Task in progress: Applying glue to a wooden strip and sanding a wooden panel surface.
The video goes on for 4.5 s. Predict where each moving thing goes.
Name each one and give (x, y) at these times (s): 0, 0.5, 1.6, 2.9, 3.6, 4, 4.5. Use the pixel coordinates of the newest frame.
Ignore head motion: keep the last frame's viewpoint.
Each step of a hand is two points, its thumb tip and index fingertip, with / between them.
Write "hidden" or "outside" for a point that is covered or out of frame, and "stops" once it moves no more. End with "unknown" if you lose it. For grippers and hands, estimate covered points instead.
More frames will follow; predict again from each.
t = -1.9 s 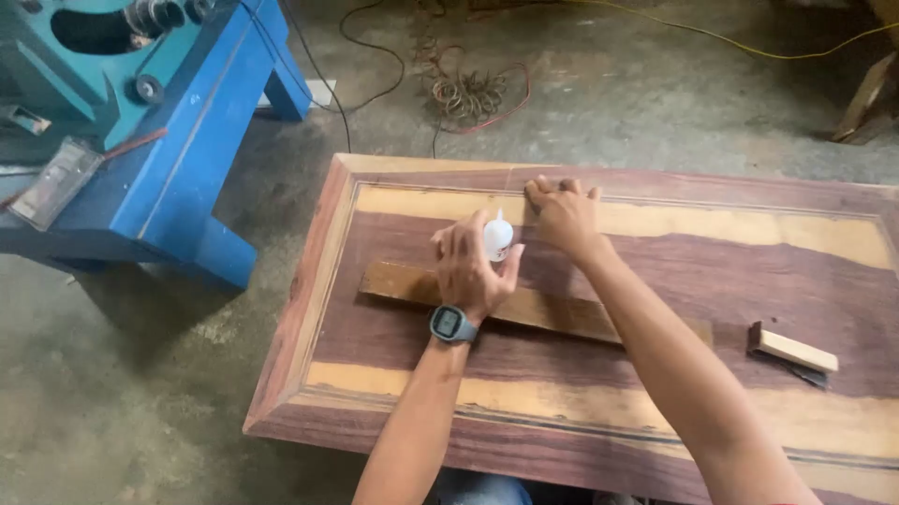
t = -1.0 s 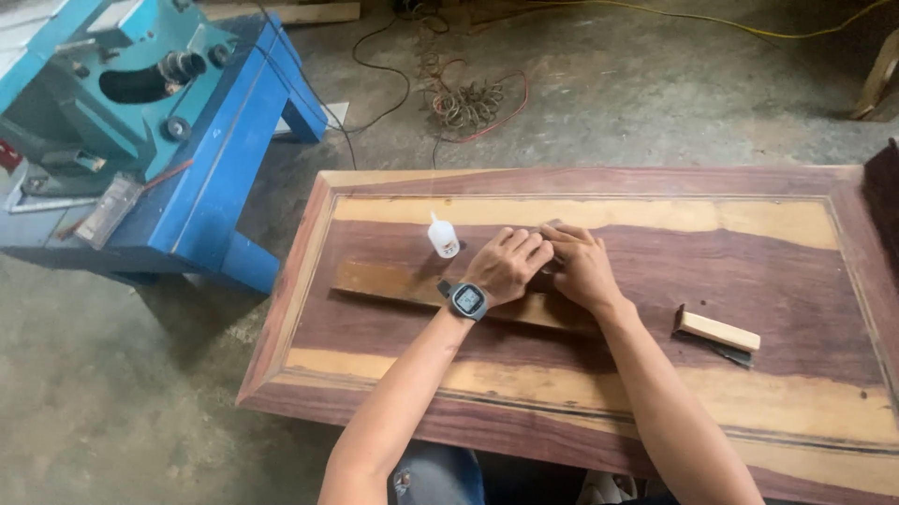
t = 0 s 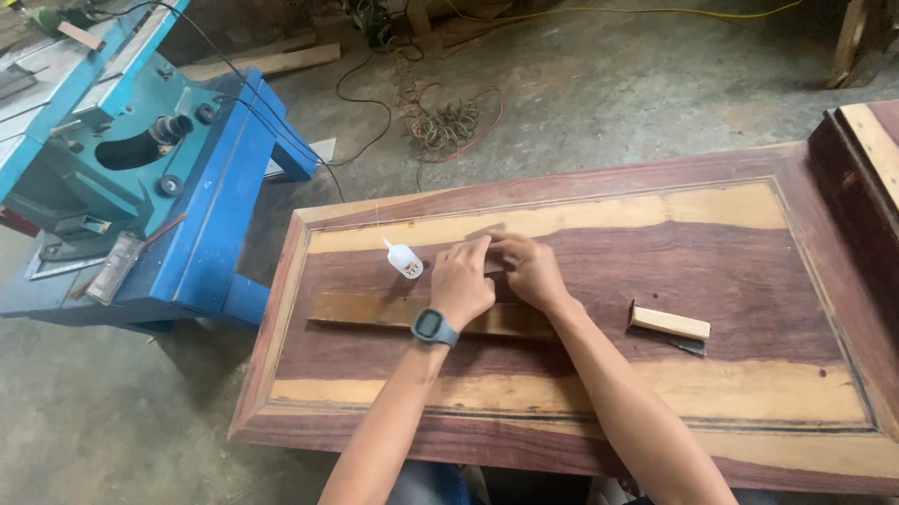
brown piece of sandpaper: (490, 247) (496, 249) (461, 227) (451, 226) (442, 232) (438, 222) (438, 225)
left hand: (486, 281)/(489, 239) (491, 243)/(480, 231) (459, 240)/(466, 210) (468, 221)/(457, 214) (460, 232)/(443, 217) (445, 228)/(432, 216) (445, 227)/(431, 212)
right hand: (498, 263)/(483, 251) (535, 247)/(522, 228) (534, 244)/(519, 231) (529, 239)/(513, 229) (529, 238)/(521, 238) (527, 240)/(511, 231) (527, 239)/(510, 232)

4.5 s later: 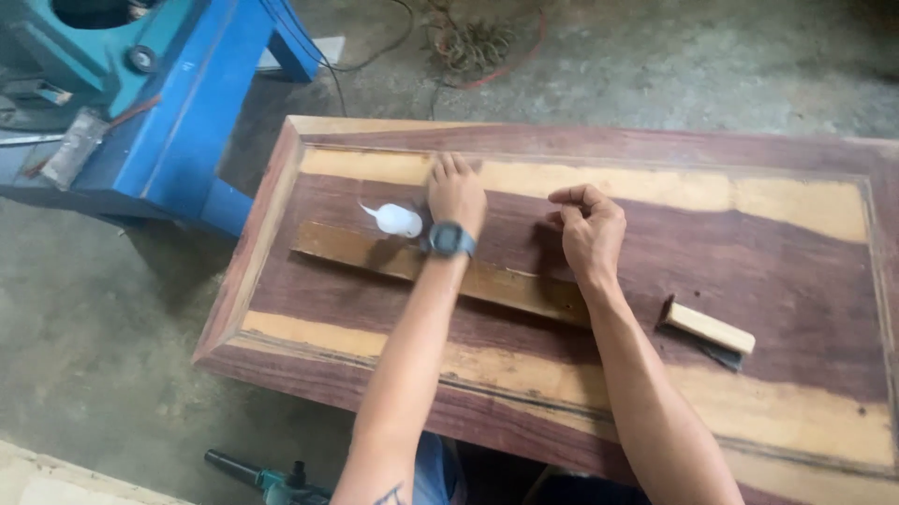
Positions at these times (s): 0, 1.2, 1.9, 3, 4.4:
brown piece of sandpaper: (458, 168) (490, 189) (498, 170) (518, 186) (533, 159)
left hand: (466, 172)/(452, 151) (483, 206)/(503, 172) (498, 178)/(514, 148) (514, 201)/(535, 170) (524, 169)/(546, 142)
right hand: (565, 206)/(547, 194) (619, 194)/(620, 177) (611, 194)/(612, 177) stops

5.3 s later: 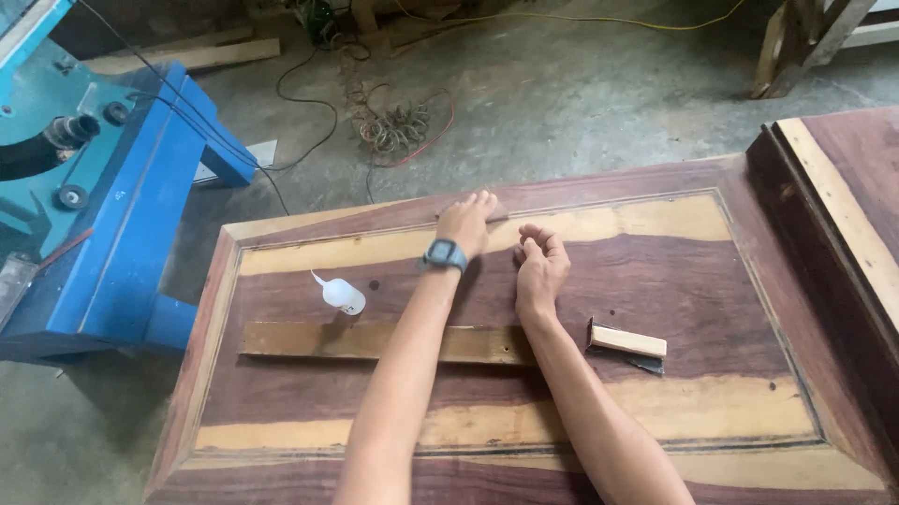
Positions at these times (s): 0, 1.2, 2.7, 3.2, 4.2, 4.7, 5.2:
brown piece of sandpaper: (480, 213) (497, 226) (460, 253) (574, 222) (575, 218) (660, 199) (705, 176)
left hand: (480, 225)/(497, 197) (511, 231)/(511, 205) (446, 242)/(460, 252) (501, 314)/(495, 308) (496, 329)/(494, 330) stops
right hand: (526, 241)/(523, 224) (546, 243)/(548, 225) (502, 269)/(504, 241) (574, 233)/(557, 199) (565, 224)/(552, 198) (654, 209)/(627, 184) (683, 175)/(686, 167)

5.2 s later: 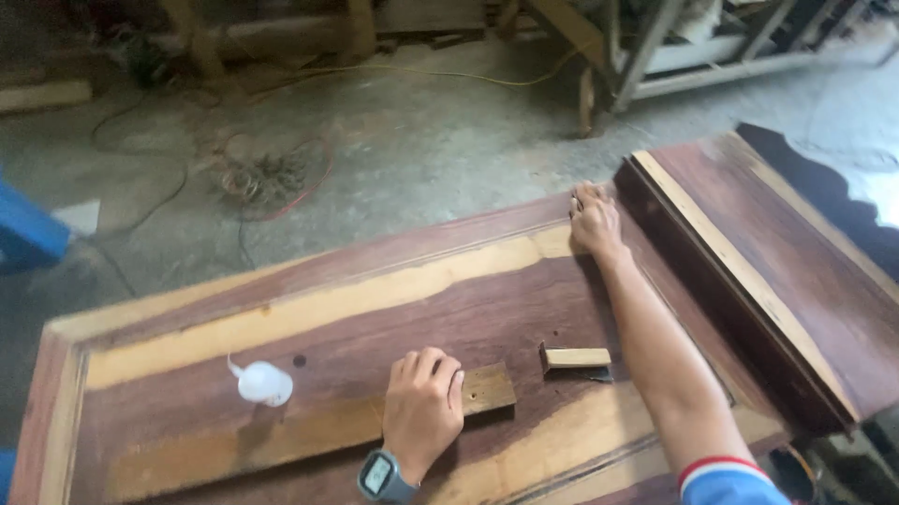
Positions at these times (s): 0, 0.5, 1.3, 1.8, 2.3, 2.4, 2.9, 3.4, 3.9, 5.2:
brown piece of sandpaper: (589, 201) (587, 241) (584, 227) (549, 224) (584, 203) (559, 208) (498, 226) (412, 258) (411, 258) (408, 265)
right hand: (573, 201)/(573, 194) (571, 248)/(568, 228) (560, 236)/(554, 217) (542, 248)/(521, 212) (562, 207)/(568, 192) (551, 231)/(555, 186) (491, 249)/(489, 215) (396, 280)/(387, 255) (398, 284)/(391, 256) (418, 287)/(384, 266)

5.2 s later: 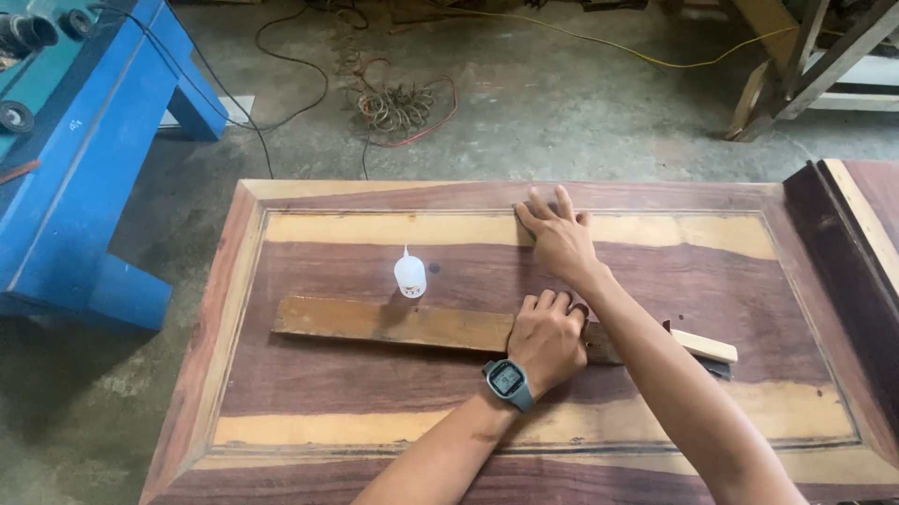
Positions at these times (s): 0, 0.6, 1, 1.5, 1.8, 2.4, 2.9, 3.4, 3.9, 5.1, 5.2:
brown piece of sandpaper: (541, 215) (541, 208) (536, 208) (538, 198) (539, 197) (536, 204) (578, 237) (683, 244) (738, 226) (699, 248) (699, 256)
left hand: (573, 330)/(576, 323) (585, 325)/(576, 320) (582, 326)/(576, 321) (581, 327)/(572, 327) (579, 327)/(573, 326) (578, 327)/(573, 327) (581, 328)/(574, 326) (581, 325)/(572, 327) (577, 326)/(574, 330) (584, 303)/(565, 307) (601, 301)/(582, 299)
right hand: (545, 237)/(516, 210) (543, 229)/(513, 203) (534, 228)/(512, 205) (534, 216)/(517, 195) (533, 217)/(520, 200) (536, 228)/(524, 223) (560, 256)/(546, 232) (686, 275)/(661, 229) (720, 237)/(712, 235) (673, 264)/(676, 235) (676, 279)/(677, 245)

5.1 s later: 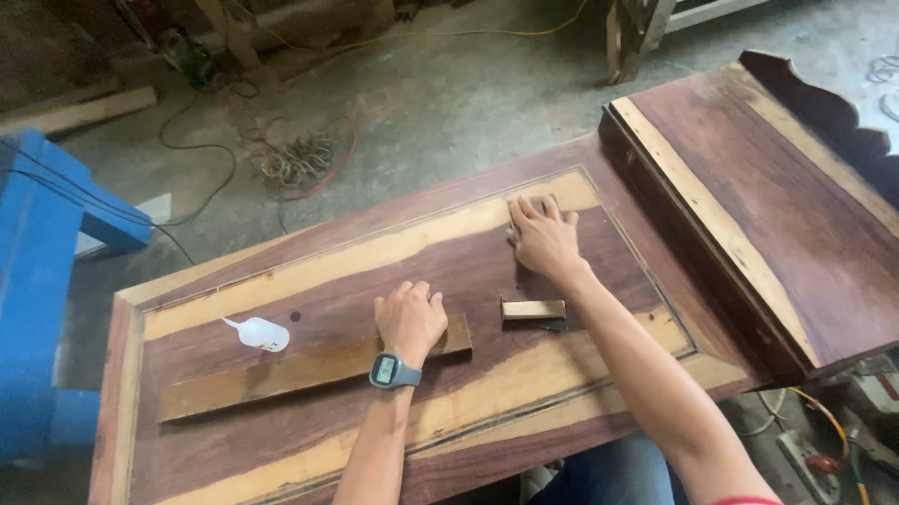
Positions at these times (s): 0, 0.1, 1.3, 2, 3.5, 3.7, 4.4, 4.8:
small white glue bottle: (263, 334) (263, 334) (263, 334) (263, 334) (263, 334) (263, 334) (263, 334) (217, 322)
brown piece of sandpaper: (531, 212) (532, 219) (476, 212) (527, 220) (327, 238) (442, 243) (392, 260) (327, 288)
left hand: (440, 297)/(428, 306) (451, 291)/(441, 293) (486, 229)/(496, 211) (541, 241)/(548, 225) (360, 241)/(356, 235) (451, 252)/(471, 243) (250, 363)/(200, 365) (245, 325)/(209, 319)
right hand: (512, 235)/(511, 207) (518, 247)/(513, 216) (608, 182)/(598, 181) (619, 182)/(609, 181) (638, 186)/(632, 181) (580, 186)/(572, 192) (398, 269)/(391, 255) (341, 302)/(319, 283)

